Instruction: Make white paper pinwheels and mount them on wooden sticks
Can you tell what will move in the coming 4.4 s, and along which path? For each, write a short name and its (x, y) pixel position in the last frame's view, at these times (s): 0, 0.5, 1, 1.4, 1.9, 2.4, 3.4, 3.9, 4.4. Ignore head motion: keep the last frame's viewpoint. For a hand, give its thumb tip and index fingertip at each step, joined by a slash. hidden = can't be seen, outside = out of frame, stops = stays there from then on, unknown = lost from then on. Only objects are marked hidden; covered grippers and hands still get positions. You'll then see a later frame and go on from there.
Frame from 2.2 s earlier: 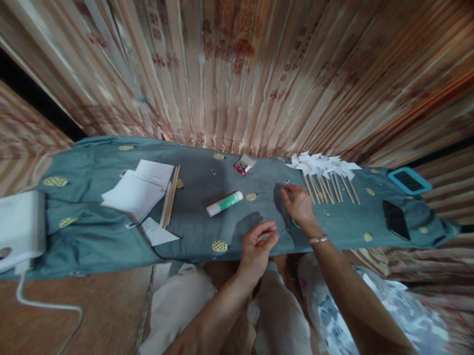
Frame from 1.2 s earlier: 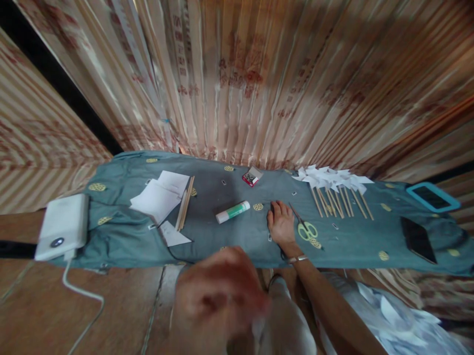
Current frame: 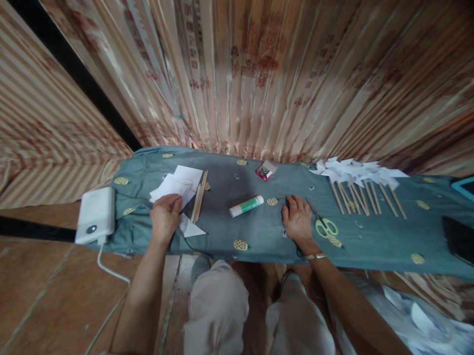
white paper square: (170, 190) (170, 190) (177, 191) (288, 213) (283, 224) (284, 234) (282, 229) stops
left hand: (180, 199)/(183, 198) (179, 198)/(179, 198) (188, 195)/(190, 193) (289, 226)/(293, 229) (272, 221)/(272, 220) (275, 223)/(275, 219) (273, 233)/(273, 225) (285, 256)/(291, 239) (287, 259)/(290, 239)
right hand: (285, 206)/(287, 198) (285, 206)/(287, 198) (285, 206)/(287, 197) (286, 207)/(288, 198) (313, 212)/(310, 201) (300, 246)/(294, 229) (294, 230)/(293, 233) stops

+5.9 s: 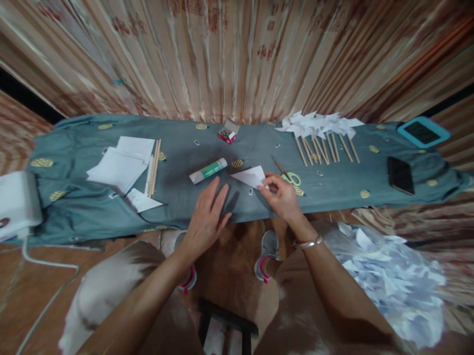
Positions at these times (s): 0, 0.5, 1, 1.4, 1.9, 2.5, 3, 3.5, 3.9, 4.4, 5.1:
white paper square: (251, 177) (242, 195) (242, 195) (236, 195) stops
left hand: (229, 212)/(228, 187) (234, 204)/(241, 201) (234, 207)/(236, 205) (226, 204)/(229, 200) (225, 206)/(229, 199) (226, 205)/(230, 200) (226, 204)/(229, 200) (227, 204)/(228, 200) (230, 205)/(230, 200) (230, 207)/(229, 201) (226, 215)/(235, 209)
right hand: (259, 187)/(260, 187) (250, 210)/(239, 203) (255, 200)/(249, 200) (247, 194)/(245, 194) (243, 192)/(244, 187) (244, 193)/(244, 188) (245, 193)/(244, 188) (245, 193)/(244, 188) (232, 200)/(239, 181) (260, 191)/(259, 178) (249, 205)/(239, 201)

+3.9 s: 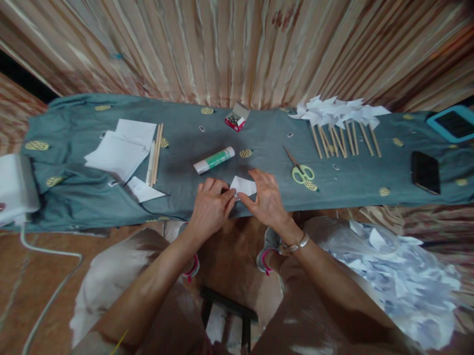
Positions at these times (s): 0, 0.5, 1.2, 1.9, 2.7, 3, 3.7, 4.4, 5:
white paper square: (243, 186) (245, 188) (241, 188) (239, 191) (247, 172) (247, 163) (247, 158) (249, 160) (248, 153)
green-handled scissors: (297, 168) (297, 168) (297, 168) (297, 168) (297, 168) (297, 168) (294, 165) (283, 151) (284, 146)
left hand: (237, 198)/(236, 192) (237, 200)/(236, 193) (232, 209)/(242, 202) (220, 205)/(225, 200) (243, 170)/(237, 177) (242, 165)/(237, 173) (240, 160)/(236, 167) (241, 161)/(238, 167) (247, 152)/(243, 154)
right hand: (239, 192)/(247, 172) (270, 184)/(269, 169) (258, 198)/(246, 193) (252, 191)/(250, 184) (263, 171)/(260, 170) (271, 164)/(263, 166) (299, 174)/(300, 170) (284, 150)/(282, 149) (278, 149)/(281, 145)

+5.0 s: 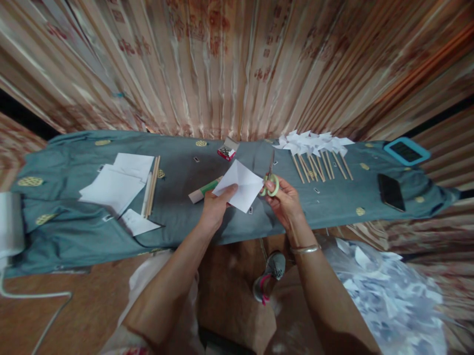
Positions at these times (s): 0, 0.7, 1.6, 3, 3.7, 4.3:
white paper square: (240, 185) (226, 176) (229, 177) (231, 179) (234, 181) (234, 182)
green-handled scissors: (270, 179) (251, 219) (250, 218) stops
left hand: (239, 186)/(235, 186) (224, 178)/(221, 178) (227, 178)/(226, 181) (229, 181)/(229, 184) (230, 182)/(231, 187) (231, 183)/(232, 187)
right hand: (265, 184)/(267, 178) (255, 226)/(242, 216) (252, 227)/(243, 218) (248, 227)/(243, 218) stops

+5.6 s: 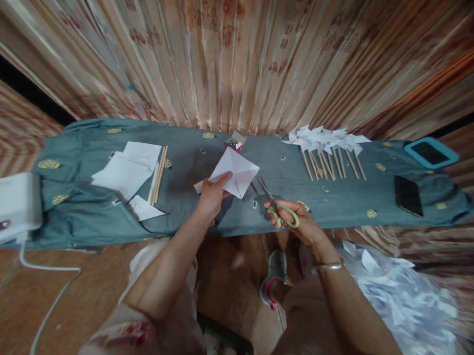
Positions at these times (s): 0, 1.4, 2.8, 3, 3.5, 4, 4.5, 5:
white paper square: (235, 173) (259, 181) (239, 171) (239, 172) (240, 172) (240, 171) (241, 172) (243, 173)
green-handled scissors: (274, 205) (283, 188) (255, 212) stops
left hand: (235, 173)/(231, 174) (261, 192)/(258, 195) (244, 181)/(240, 176) (245, 181)/(241, 179) (243, 182)/(241, 178) (244, 183)/(240, 180) stops
right hand: (279, 211)/(266, 206) (268, 193)/(277, 185) (251, 217)/(245, 213) stops

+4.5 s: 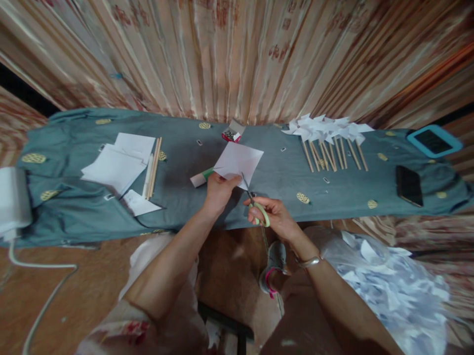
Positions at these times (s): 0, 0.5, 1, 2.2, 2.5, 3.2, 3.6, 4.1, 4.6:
white paper square: (239, 164) (241, 164) (239, 163) (241, 164) (241, 164) (241, 164) (240, 164) (239, 164) (229, 161)
green-handled scissors: (253, 203) (254, 203) (254, 203) (253, 201) (253, 201) (253, 202) (253, 202) (251, 202) (269, 199)
left hand: (244, 178)/(239, 173) (244, 178)/(240, 173) (242, 177)/(238, 171) (245, 177)/(240, 173) (245, 178)/(240, 172) (244, 178)/(240, 172) (245, 178)/(241, 171) (243, 172)/(238, 168) (231, 168)/(227, 163)
right hand: (249, 210)/(244, 206) (249, 208)/(245, 206) (249, 209)/(245, 206) (247, 207)/(244, 204) (247, 207)/(244, 203) (247, 206)/(243, 203) (246, 207)/(243, 204) (244, 210)/(243, 204) (261, 207)/(259, 200)

